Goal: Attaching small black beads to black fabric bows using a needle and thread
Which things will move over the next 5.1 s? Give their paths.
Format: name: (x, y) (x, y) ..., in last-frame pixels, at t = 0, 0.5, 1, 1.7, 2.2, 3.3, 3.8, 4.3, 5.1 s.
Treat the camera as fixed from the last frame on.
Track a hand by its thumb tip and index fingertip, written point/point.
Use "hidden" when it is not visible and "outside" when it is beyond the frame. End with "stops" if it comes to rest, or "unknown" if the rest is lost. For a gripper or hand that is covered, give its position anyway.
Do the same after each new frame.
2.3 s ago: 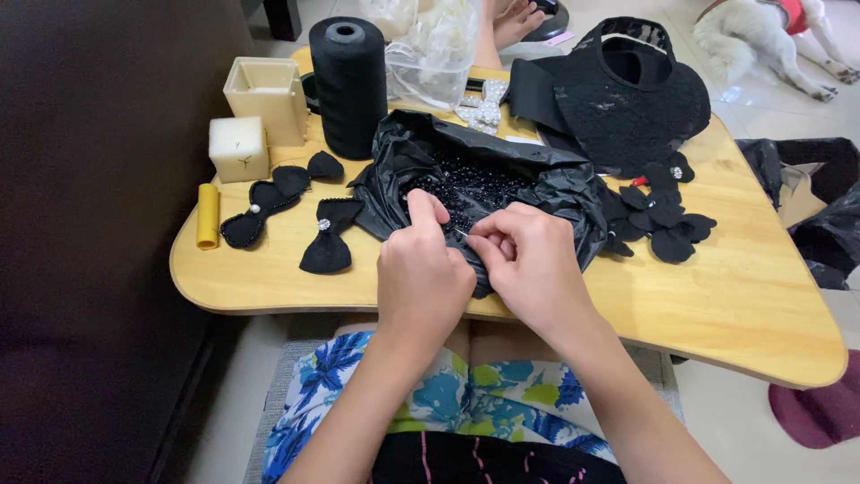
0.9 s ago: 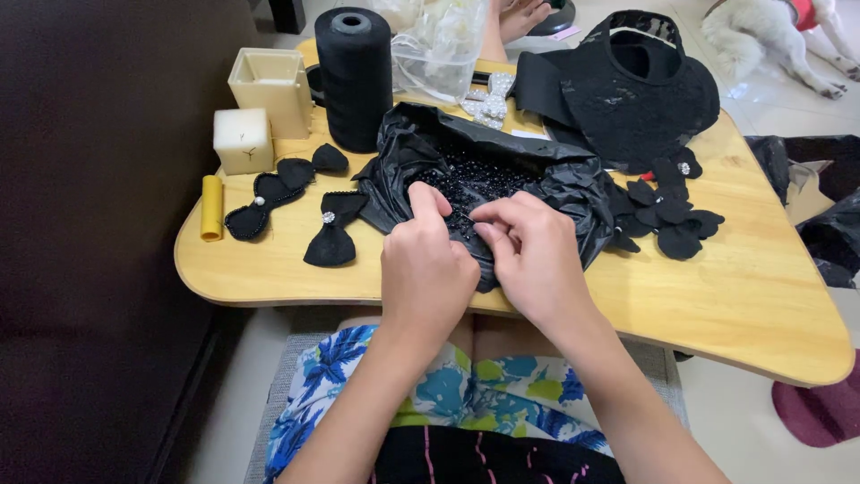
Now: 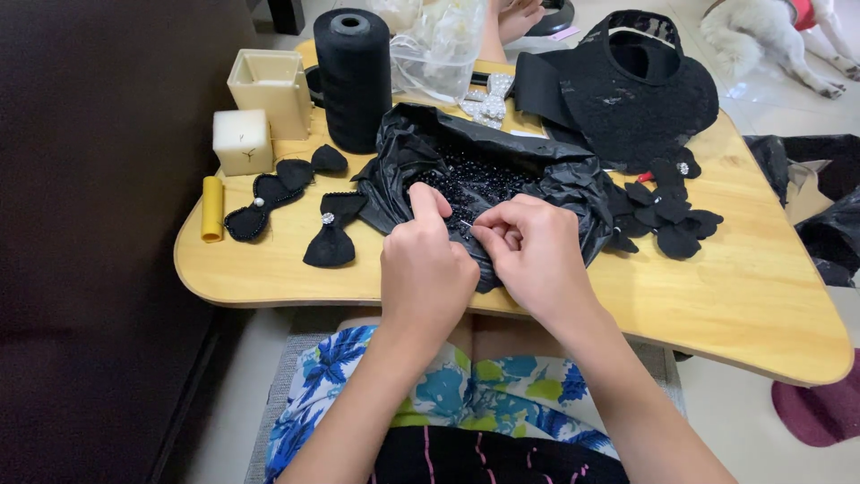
sewing needle with black thread: (468, 225) (463, 219) (495, 228) (485, 230) (481, 226) (485, 218) (493, 217) (499, 223) (501, 221)
right hand: (484, 231)/(475, 226) (476, 226)/(458, 216) (507, 235)/(500, 231) (504, 234)/(491, 231) (496, 232)/(485, 223) (498, 225)/(491, 221) (505, 224)/(498, 221) (512, 231)/(503, 225) (515, 229)/(507, 224)

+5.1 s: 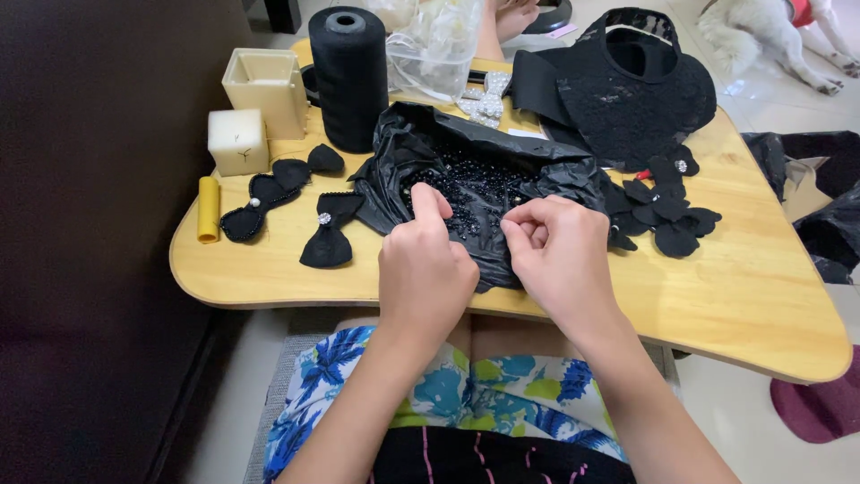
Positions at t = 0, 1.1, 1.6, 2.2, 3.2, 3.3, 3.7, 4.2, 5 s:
black fabric bow with rhinestone center: (327, 225) (327, 225) (327, 225) (327, 225) (327, 225) (327, 225) (327, 225) (348, 242) (361, 279)
sewing needle with black thread: (501, 221) (507, 224) (505, 222) (502, 208) (524, 204) (521, 198) (509, 203) hidden hidden
left hand: (438, 248)/(442, 213) (438, 246)/(441, 213) (441, 247)/(444, 214) (473, 205)/(476, 204) (520, 221)/(528, 226) (518, 225)/(521, 230) (519, 234)/(521, 239) (484, 218)/(488, 229) (490, 233)/(493, 244)
right hand: (515, 228)/(506, 223) (521, 233)/(510, 227) (516, 235)/(506, 221) (516, 223)/(513, 211) (553, 191)/(541, 193) (536, 192)/(525, 191) (524, 197)/(526, 195) (588, 187)/(591, 195) (506, 210)/(504, 238)

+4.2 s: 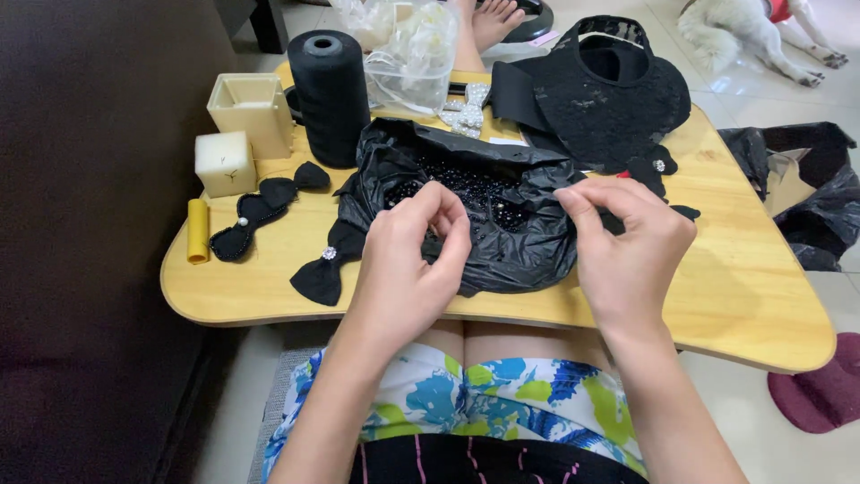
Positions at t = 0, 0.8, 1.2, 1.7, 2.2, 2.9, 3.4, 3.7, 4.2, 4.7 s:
black fabric bow with rhinestone center: (332, 255) (346, 292) (413, 348) (436, 344) (458, 340) (480, 295) (460, 242) (477, 182) (456, 189) (463, 185)
left hand: (458, 225)/(463, 236) (466, 240)/(469, 250) (473, 255)/(476, 265) (491, 271)/(491, 282) (481, 265)/(472, 278) (449, 274)/(453, 261) (437, 226)/(438, 215) (453, 211)/(451, 209) (436, 215)/(436, 215) (440, 214)/(448, 218)
right hand: (561, 188)/(563, 197) (481, 216)/(481, 244) (546, 191)/(550, 223) (472, 226)/(456, 204) (477, 228)/(475, 277) (485, 241)/(481, 251) (471, 224)/(458, 223) (470, 223)/(465, 213) (482, 235)/(492, 215) (486, 213)/(478, 214)

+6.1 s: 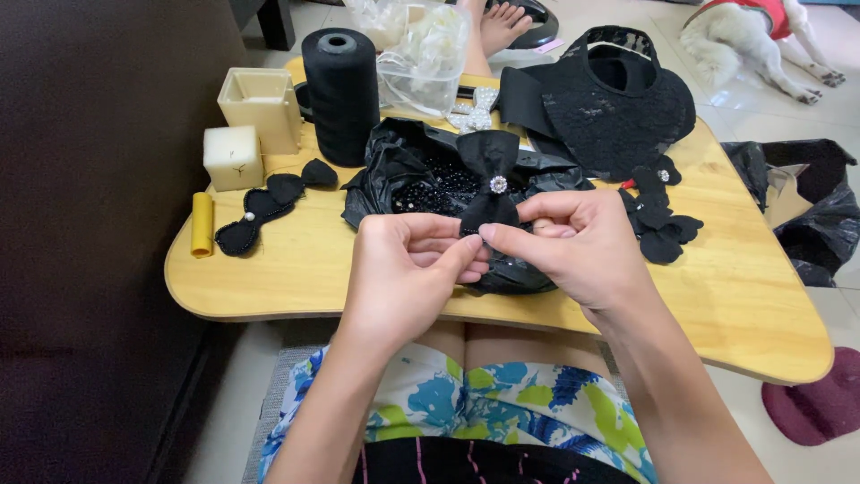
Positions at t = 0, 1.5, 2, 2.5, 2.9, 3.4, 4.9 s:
black fabric bow with rhinestone center: (494, 186) (490, 173) (482, 168) (484, 168) (486, 170) (490, 172) (442, 164)
left hand: (474, 239)/(471, 229) (467, 226)/(468, 223) (463, 225)/(462, 222) (463, 229)/(465, 225) (463, 229)/(463, 224) (467, 230)/(466, 224) (422, 217)/(419, 211)
right hand: (486, 239)/(506, 239) (491, 230)/(507, 222) (502, 222)/(508, 208) (496, 223)/(499, 220) (496, 224)/(500, 219) (496, 225)/(508, 217) (525, 210)/(527, 219)

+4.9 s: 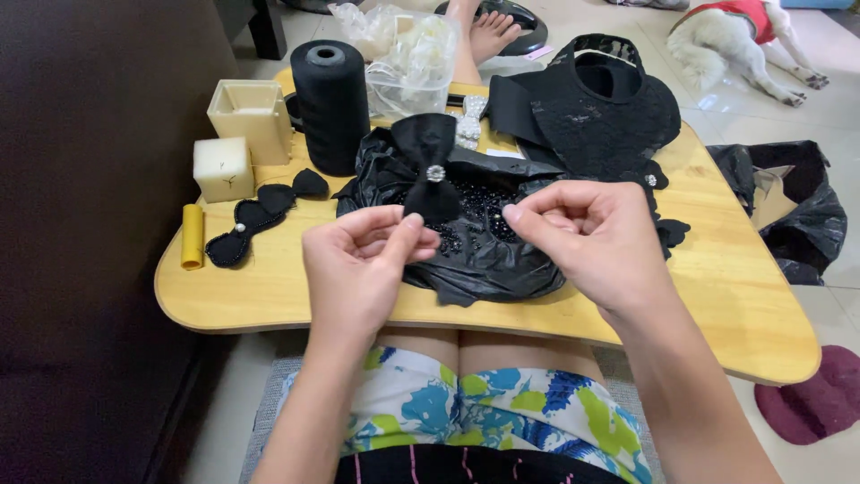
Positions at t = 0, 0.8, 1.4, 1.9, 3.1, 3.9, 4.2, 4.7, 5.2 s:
black fabric bow with rhinestone center: (433, 173) (352, 166) (399, 165) (413, 168) (420, 168) (440, 172) (437, 171) (446, 174) (400, 172)
sewing needle with black thread: hidden hidden (466, 193) (434, 219) (435, 227) (444, 225) (444, 222) (438, 212) (434, 203)
left hand: (414, 226)/(411, 220) (348, 215)/(351, 214) (402, 221)/(405, 217) (414, 225)/(415, 220) (418, 229)/(421, 222) (433, 231)/(425, 219) (430, 232)/(427, 223) (439, 237)/(434, 218) (398, 220)/(415, 219)
right hand: (515, 217)/(517, 226) (648, 168)/(638, 179) (477, 214)/(460, 216) (444, 234)/(435, 248) (445, 240)/(438, 257) (451, 235)/(445, 248) (450, 231)/(446, 245) (448, 228)/(451, 246) (467, 218)/(441, 218)

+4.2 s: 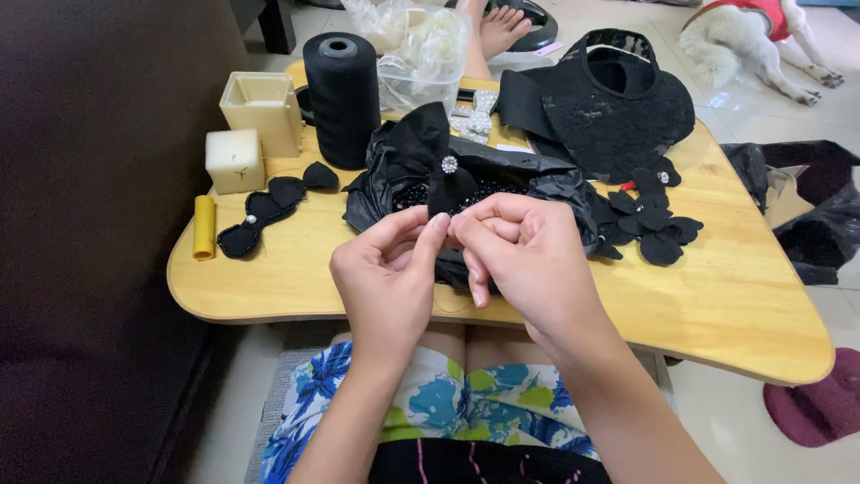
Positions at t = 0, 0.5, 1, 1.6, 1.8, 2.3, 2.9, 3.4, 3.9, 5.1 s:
black fabric bow with rhinestone center: (445, 164) (455, 167) (408, 165) (398, 162) (379, 163) (385, 161) (428, 172) (422, 170) (451, 176) (419, 231)
sewing needle with black thread: (451, 215) (446, 205) (442, 196) hidden hidden hidden (479, 188) (475, 195) hidden (516, 210)
left hand: (438, 226)/(434, 216) (447, 230)/(441, 212) (406, 214)/(423, 213) (389, 209)/(403, 207) (368, 204)/(382, 201) (371, 201)/(384, 198) (416, 216)/(427, 219) (404, 210)/(417, 210) (467, 231)/(466, 234) (448, 226)/(451, 235)
right hand: (458, 225)/(454, 238) (456, 221)/(459, 239) (475, 211)/(448, 212) (598, 168)/(586, 170) (652, 161)/(634, 165) (667, 159)/(647, 165) (454, 210)/(452, 200) (483, 198)/(479, 188) (487, 194)/(486, 188) (537, 225)/(529, 224)

